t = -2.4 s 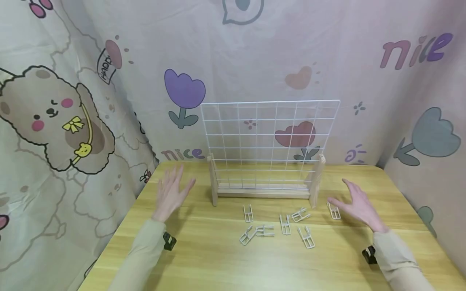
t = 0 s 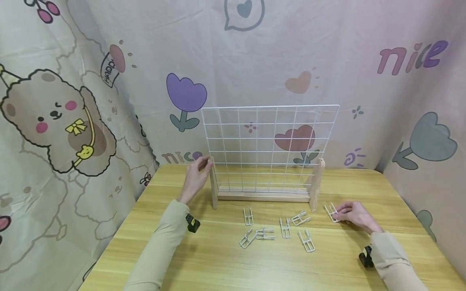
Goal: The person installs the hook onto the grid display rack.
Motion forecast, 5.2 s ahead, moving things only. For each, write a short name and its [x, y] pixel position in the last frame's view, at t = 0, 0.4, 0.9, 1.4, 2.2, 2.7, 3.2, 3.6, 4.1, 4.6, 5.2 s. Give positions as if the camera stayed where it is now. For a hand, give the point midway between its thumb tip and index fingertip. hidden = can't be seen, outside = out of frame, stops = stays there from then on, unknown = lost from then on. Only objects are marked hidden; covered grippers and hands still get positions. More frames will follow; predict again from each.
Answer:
white wire hook: [332, 213] [333, 213] [333, 204] [330, 186] [327, 158] [325, 146] [327, 139] [326, 133] [324, 130] stops
right hand: [334, 218] [335, 219] [334, 209] [330, 191] [327, 161] [325, 150] [326, 142] [325, 137] [324, 134] [322, 137] [321, 139]

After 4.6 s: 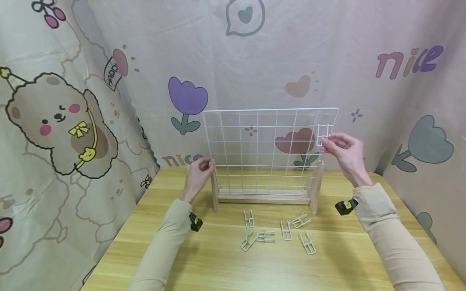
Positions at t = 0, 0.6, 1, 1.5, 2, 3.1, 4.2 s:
right hand: [321, 139] [320, 141] [320, 144] [321, 150] [317, 168] [300, 212] [305, 209]

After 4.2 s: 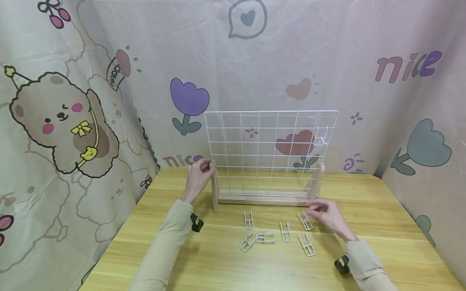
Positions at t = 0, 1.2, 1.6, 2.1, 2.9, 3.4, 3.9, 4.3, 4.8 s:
white wire hook: [305, 221] [306, 221] [306, 222] [305, 223] [305, 222] [305, 220] [303, 215] [302, 210] [299, 201]
right hand: [304, 211] [307, 224] [306, 226] [306, 228] [306, 229] [306, 227] [304, 222] [303, 217] [300, 208]

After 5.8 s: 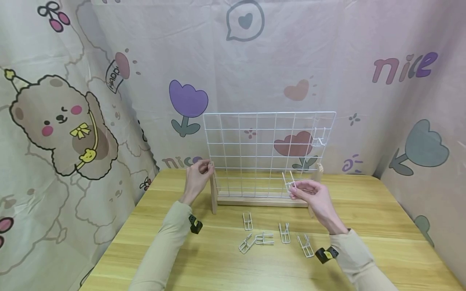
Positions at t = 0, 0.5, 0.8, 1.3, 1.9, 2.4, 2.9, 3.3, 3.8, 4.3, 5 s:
white wire hook: [290, 184] [287, 173] [287, 165] [287, 153] [287, 143] [286, 139] [286, 135] [285, 136] [284, 138] stops
right hand: [289, 190] [285, 179] [285, 172] [285, 159] [285, 149] [283, 143] [284, 140] [283, 141] [283, 143] [283, 144] [282, 147]

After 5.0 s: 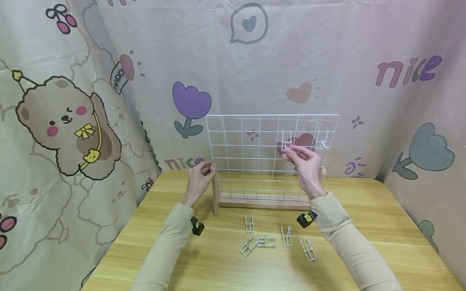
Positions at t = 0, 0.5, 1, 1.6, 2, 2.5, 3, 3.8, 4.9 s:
white wire hook: [309, 250] [309, 250] [309, 250] [309, 250] [309, 250] [309, 250] [309, 250] [307, 250] [307, 234]
right hand: [285, 148] [284, 152] [282, 157] [282, 180] [289, 199] [299, 224] [308, 241] [309, 246] [308, 231]

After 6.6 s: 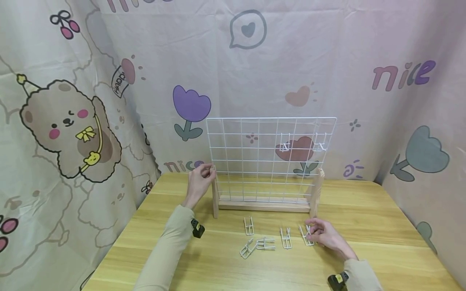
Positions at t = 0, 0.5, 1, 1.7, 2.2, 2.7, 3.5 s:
white wire hook: [307, 235] [306, 235] [305, 236] [305, 236] [304, 234] [302, 229] [298, 215]
right hand: [303, 234] [305, 236] [304, 238] [305, 240] [304, 239] [301, 235] [297, 220]

